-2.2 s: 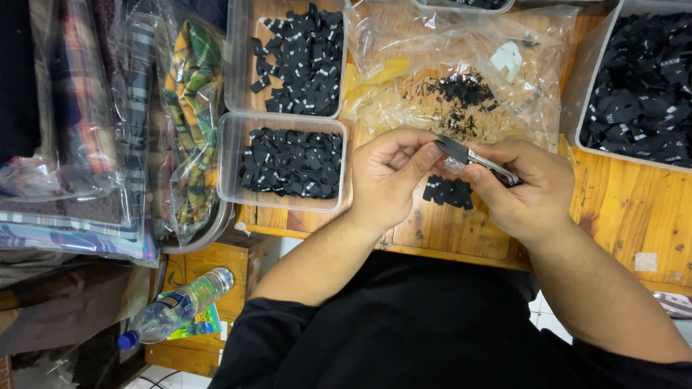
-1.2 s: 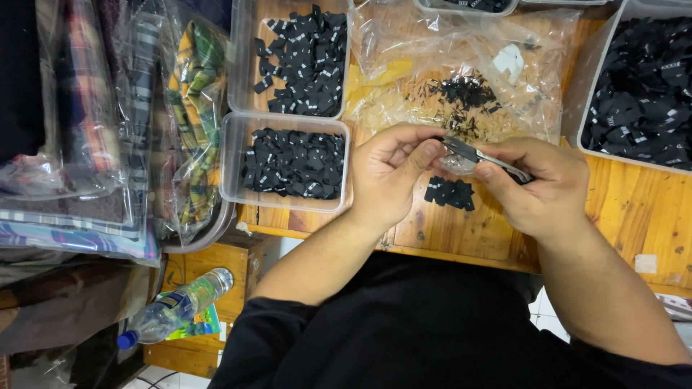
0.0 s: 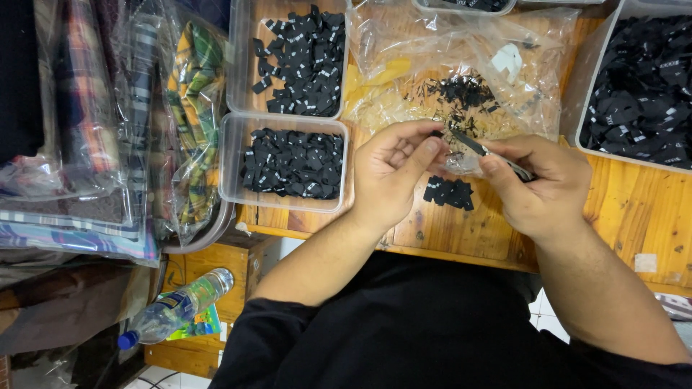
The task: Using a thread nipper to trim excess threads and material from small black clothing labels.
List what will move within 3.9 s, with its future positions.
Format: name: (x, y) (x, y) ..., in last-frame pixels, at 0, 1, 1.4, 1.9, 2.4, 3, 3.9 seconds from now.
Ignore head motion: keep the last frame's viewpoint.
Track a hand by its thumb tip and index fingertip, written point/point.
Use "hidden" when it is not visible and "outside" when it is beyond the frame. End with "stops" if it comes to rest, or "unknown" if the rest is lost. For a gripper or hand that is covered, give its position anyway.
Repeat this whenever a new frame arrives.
small black clothing label: (437, 134) (430, 136) (438, 136) (441, 136) (443, 137) (441, 142) (446, 147)
left hand: (437, 146)/(440, 128) (430, 138)/(434, 115) (432, 142)/(424, 137) (437, 143)/(442, 128) (443, 149)/(445, 127) (436, 145)/(438, 138) (446, 155)/(448, 145)
right hand: (484, 156)/(488, 145) (487, 161)/(493, 145) (486, 159)/(493, 146) (482, 160)/(488, 146) (479, 164)/(485, 148) stops

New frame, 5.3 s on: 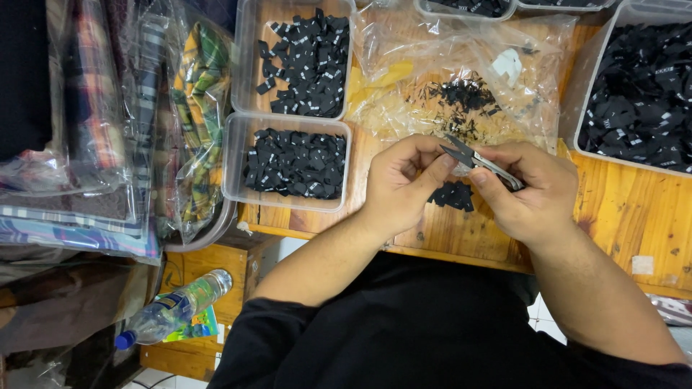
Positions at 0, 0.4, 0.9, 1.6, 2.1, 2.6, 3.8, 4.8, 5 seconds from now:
small black clothing label: (451, 156) (453, 158) (451, 157) (452, 157) (450, 155) (451, 154) (440, 147) (442, 152) (443, 152)
left hand: (451, 162)/(454, 151) (456, 165)/(457, 152) (453, 163)/(456, 152) (454, 164)/(456, 155) (451, 160)/(454, 150) (453, 161)/(453, 153) (438, 156)/(441, 147) (442, 160)/(442, 153) (442, 161)/(442, 156)

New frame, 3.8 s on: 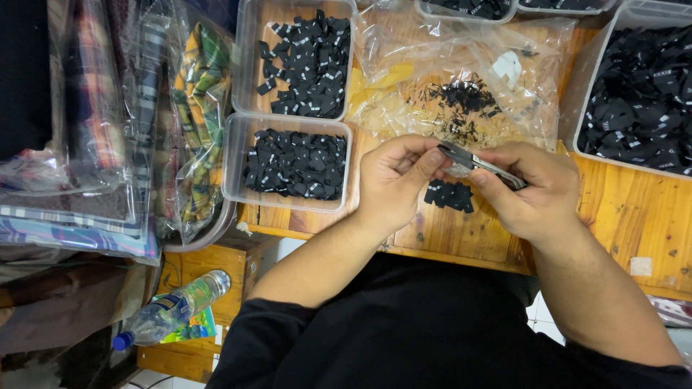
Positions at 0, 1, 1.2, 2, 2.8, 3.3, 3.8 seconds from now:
metal thread nipper: (481, 164) (481, 168) (481, 169) (495, 153) (495, 149) (489, 147) (507, 133)
small black clothing label: (441, 148) (443, 154) (444, 153) (441, 138) (445, 154) (437, 129) (464, 148)
left hand: (439, 157)/(442, 149) (443, 162)/(443, 155) (444, 163)/(444, 157) (436, 147)/(447, 140) (434, 157)/(447, 134) (439, 140)/(445, 131) (457, 159)/(459, 137)
right hand: (475, 171)/(480, 155) (474, 175)/(478, 160) (475, 174)/(478, 162) (490, 157)/(495, 146) (487, 155)/(497, 138) (500, 138)/(476, 147) (477, 141)/(480, 136)

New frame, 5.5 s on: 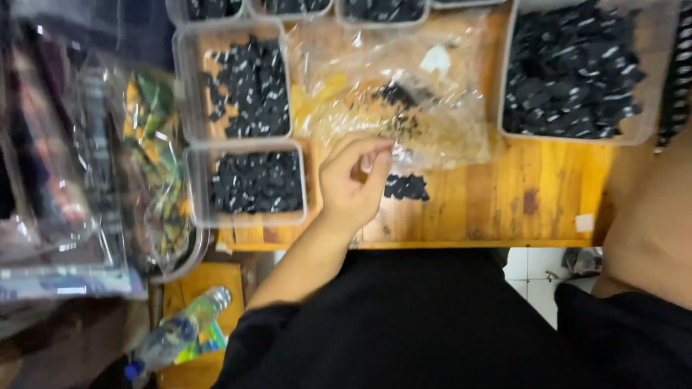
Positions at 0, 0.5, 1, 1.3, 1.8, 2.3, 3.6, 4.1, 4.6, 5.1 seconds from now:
metal thread nipper: hidden (630, 140) (458, 158) (440, 158) (444, 156) (445, 155) (429, 158) (428, 158) (428, 158) (434, 155)
small black clothing label: hidden (391, 180) (388, 180) (383, 172) (404, 167) (409, 154) (389, 144) stops
left hand: (391, 146)/(396, 138) (393, 194)/(391, 177) (382, 186)/(385, 175) (373, 172)/(381, 167) (391, 171)/(398, 158) (410, 161)/(409, 150) (385, 149)/(385, 138) stops

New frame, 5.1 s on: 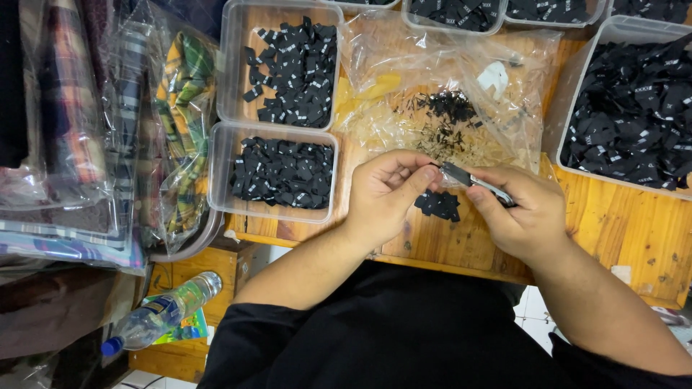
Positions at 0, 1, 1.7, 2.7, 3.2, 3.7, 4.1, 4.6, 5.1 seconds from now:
left hand: (432, 170)/(433, 160) (436, 178)/(438, 166) (437, 180)/(438, 169) (437, 179)/(439, 174) (437, 178)/(438, 164) (431, 172)/(434, 165) (435, 177)/(438, 174) stops
right hand: (471, 183)/(469, 172) (462, 187)/(462, 175) (460, 189)/(461, 175) (462, 188)/(463, 174) (470, 184)/(469, 173) (468, 187)/(467, 172) (463, 190)/(464, 175) (460, 189)/(461, 175) (456, 191)/(459, 176)

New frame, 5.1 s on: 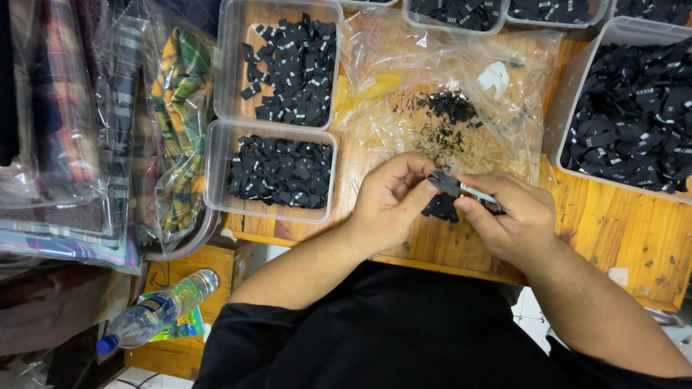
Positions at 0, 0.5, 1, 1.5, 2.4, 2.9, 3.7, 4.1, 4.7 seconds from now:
metal thread nipper: (466, 190) (466, 190) (480, 184) (470, 186) (468, 187) (468, 188) (475, 183) (474, 181) (465, 183)
small black clothing label: (431, 177) (432, 177) (435, 171) (430, 170) (430, 171) (430, 170) (423, 163) (426, 170) (430, 166)
left hand: (435, 180)/(438, 179) (435, 182)/(437, 179) (433, 171)/(435, 164) (430, 172)/(432, 165) (427, 175)/(429, 170) (427, 175)/(430, 170) (425, 170)/(427, 152) (426, 172)/(421, 165) (424, 169)/(428, 156)
right hand: (454, 193)/(458, 178) (452, 192)/(455, 177) (476, 187)/(477, 172) (462, 188)/(465, 174) (459, 188)/(461, 176) (457, 188)/(460, 176) (472, 182)/(471, 170) (473, 178)/(468, 166) (459, 184)/(460, 168)

